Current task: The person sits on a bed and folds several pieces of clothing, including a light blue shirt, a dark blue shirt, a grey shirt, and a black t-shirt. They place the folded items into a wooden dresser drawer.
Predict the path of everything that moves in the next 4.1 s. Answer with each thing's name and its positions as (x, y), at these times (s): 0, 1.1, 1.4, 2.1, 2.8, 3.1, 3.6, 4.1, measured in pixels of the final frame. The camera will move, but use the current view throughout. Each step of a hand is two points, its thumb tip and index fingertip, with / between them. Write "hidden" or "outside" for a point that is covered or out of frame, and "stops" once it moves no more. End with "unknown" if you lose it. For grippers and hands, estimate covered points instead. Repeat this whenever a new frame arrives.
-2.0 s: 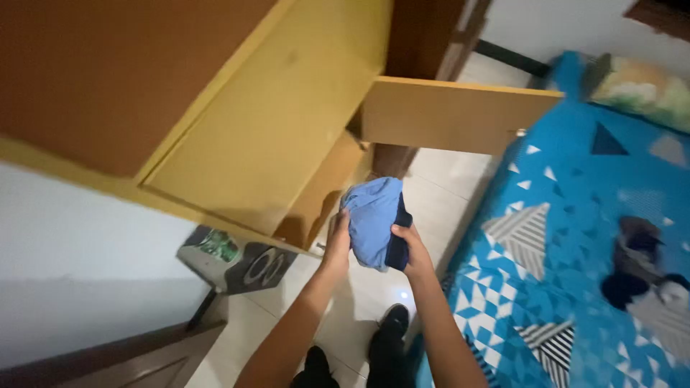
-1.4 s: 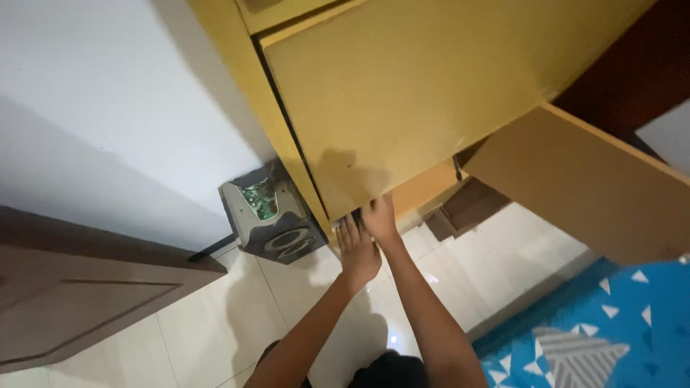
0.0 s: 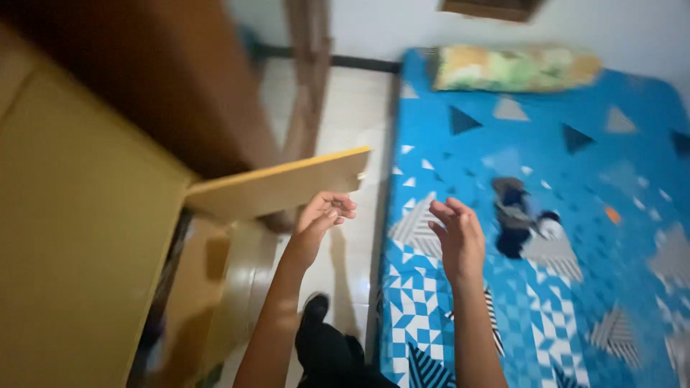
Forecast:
light blue briefs with dark waistband: (515, 213) (515, 213) (514, 218) (512, 227) (595, 309) (617, 368) outside outside
left hand: (335, 211)/(347, 201) (630, 233)/(638, 238) (641, 204)/(647, 204) (521, 225)/(511, 211) (615, 296)/(618, 300) (620, 368)/(626, 367) outside (546, 380)/(546, 385)
right hand: (466, 217)/(451, 202) outside (666, 235)/(658, 226) (609, 225)/(602, 219) (628, 326)/(640, 323) (619, 372)/(633, 376) outside outside

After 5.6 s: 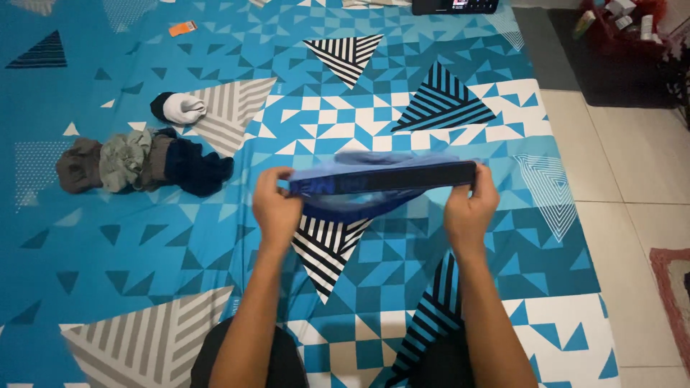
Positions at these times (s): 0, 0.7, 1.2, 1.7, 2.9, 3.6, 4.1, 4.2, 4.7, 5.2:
light blue briefs with dark waistband: (377, 181) (355, 196) (353, 205) (355, 206) (365, 176) (363, 155) (353, 197) (351, 184) (352, 155) (347, 157)
left hand: (296, 192)/(294, 172) (292, 193)/(302, 178) (340, 211)/(346, 202) (300, 201)/(312, 181) (267, 167)/(264, 179) (245, 161)/(248, 155) (257, 202)/(256, 207) (252, 160)/(251, 167) (331, 202)/(333, 213) (332, 184)/(335, 190)
right hand: (458, 168)/(460, 157) (413, 197)/(397, 177) (350, 236)/(348, 206) (414, 202)/(418, 194) (470, 159)/(462, 141) (479, 170)/(476, 161) (452, 203)/(452, 214) (447, 172)/(449, 180) (388, 199)/(384, 198) (383, 173)/(360, 166)

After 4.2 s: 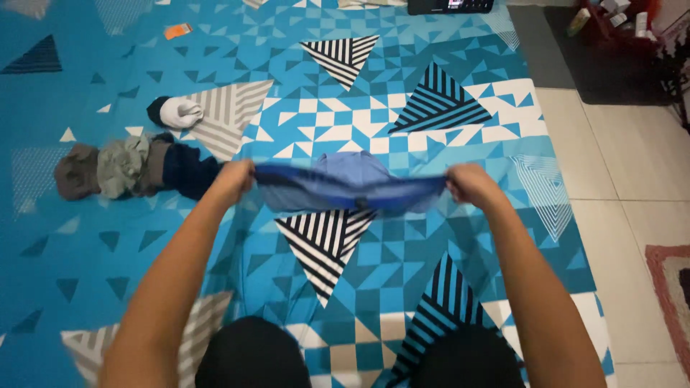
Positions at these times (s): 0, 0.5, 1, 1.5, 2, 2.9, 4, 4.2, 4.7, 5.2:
light blue briefs with dark waistband: (351, 185) (352, 157) (347, 159) (343, 156) (354, 131) (350, 188) (482, 184) (495, 191) (485, 191) (485, 191)
left hand: (254, 164)/(253, 170) (332, 204)/(334, 214) (333, 186)/(336, 191) (321, 193)/(328, 196) (306, 172)/(319, 171) (331, 171)/(353, 174) (464, 222)/(467, 195) (429, 213)/(427, 203) (235, 198)/(228, 188) (210, 181)/(209, 184)
right hand: (447, 172)/(448, 180) (388, 200)/(385, 199) (384, 174)/(361, 167) (361, 152)/(352, 147) (407, 115)/(363, 103) (392, 176)/(362, 181) (476, 202)/(484, 180) (450, 192)/(457, 172) (251, 187)/(240, 180) (257, 210)/(251, 204)

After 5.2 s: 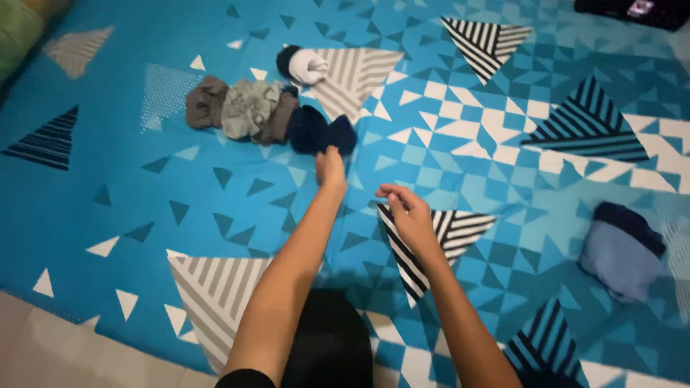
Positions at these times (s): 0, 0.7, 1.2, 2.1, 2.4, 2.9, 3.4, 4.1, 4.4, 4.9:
navy blue briefs: (321, 133) (535, 199) (496, 193) (520, 235) (539, 200) (520, 214) (517, 220) (536, 214) (542, 233) (506, 203)
left hand: (333, 149)/(327, 151) (467, 187)/(470, 168) (516, 227)/(520, 216) (462, 188)/(474, 177) (430, 165)/(430, 152) (425, 184)/(438, 180) (419, 169)/(430, 165) (453, 165)/(451, 150) (446, 216)/(449, 206) (438, 160)/(433, 165)
right hand: (390, 196)/(382, 187) (597, 207)/(603, 190) (512, 210)/(501, 199) (537, 244)/(565, 235) (651, 227)/(668, 242) (612, 226)/(617, 209) (639, 239)/(628, 228) (640, 218)/(634, 206) (632, 260)/(635, 223) (581, 199)/(586, 204)

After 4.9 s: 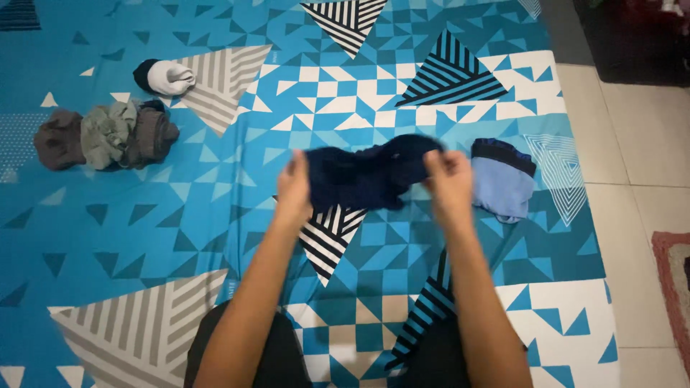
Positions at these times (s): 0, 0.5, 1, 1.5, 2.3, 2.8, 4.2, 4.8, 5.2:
navy blue briefs: (369, 176) (359, 174) (378, 185) (378, 198) (383, 189) (370, 189) (383, 184) (525, 162) (514, 167)
left hand: (298, 151)/(306, 155) (346, 164)/(337, 161) (290, 151)/(295, 143) (310, 198)/(307, 179) (342, 167)/(337, 169) (376, 197)/(363, 179) (376, 183)/(376, 168) (512, 146)/(489, 129) (506, 185)/(482, 162)
right hand: (430, 155)/(438, 158) (382, 177)/(389, 173) (476, 152)/(485, 137) (458, 196)/(454, 180) (429, 169)/(436, 164) (377, 191)/(372, 174) (405, 177)/(395, 165) (554, 165)/(583, 145) (526, 184)/(560, 160)

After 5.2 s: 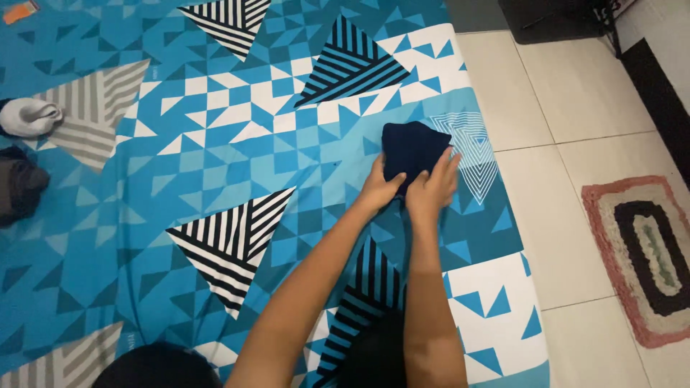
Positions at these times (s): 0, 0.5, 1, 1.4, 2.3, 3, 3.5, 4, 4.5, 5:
light grey-green briefs: outside outside outside outside (270, 181) (277, 204) (273, 188) (253, 194) (204, 181) (272, 201)
left hand: (404, 173)/(382, 150) (272, 189)/(277, 177) outside outside (236, 185)/(240, 171) (271, 217)/(270, 194) (254, 207)/(256, 180) (190, 170)/(186, 160) (126, 169)/(115, 165) (242, 192)/(249, 184)
right hand: (420, 171)/(446, 143) (296, 194)/(291, 173) (26, 237)/(15, 229) (18, 244)/(11, 238) (288, 201)/(278, 192) (280, 209)/(276, 175) (263, 209)/(264, 175) (275, 216)/(291, 201) (267, 229)/(257, 219) (260, 210)/(254, 198)

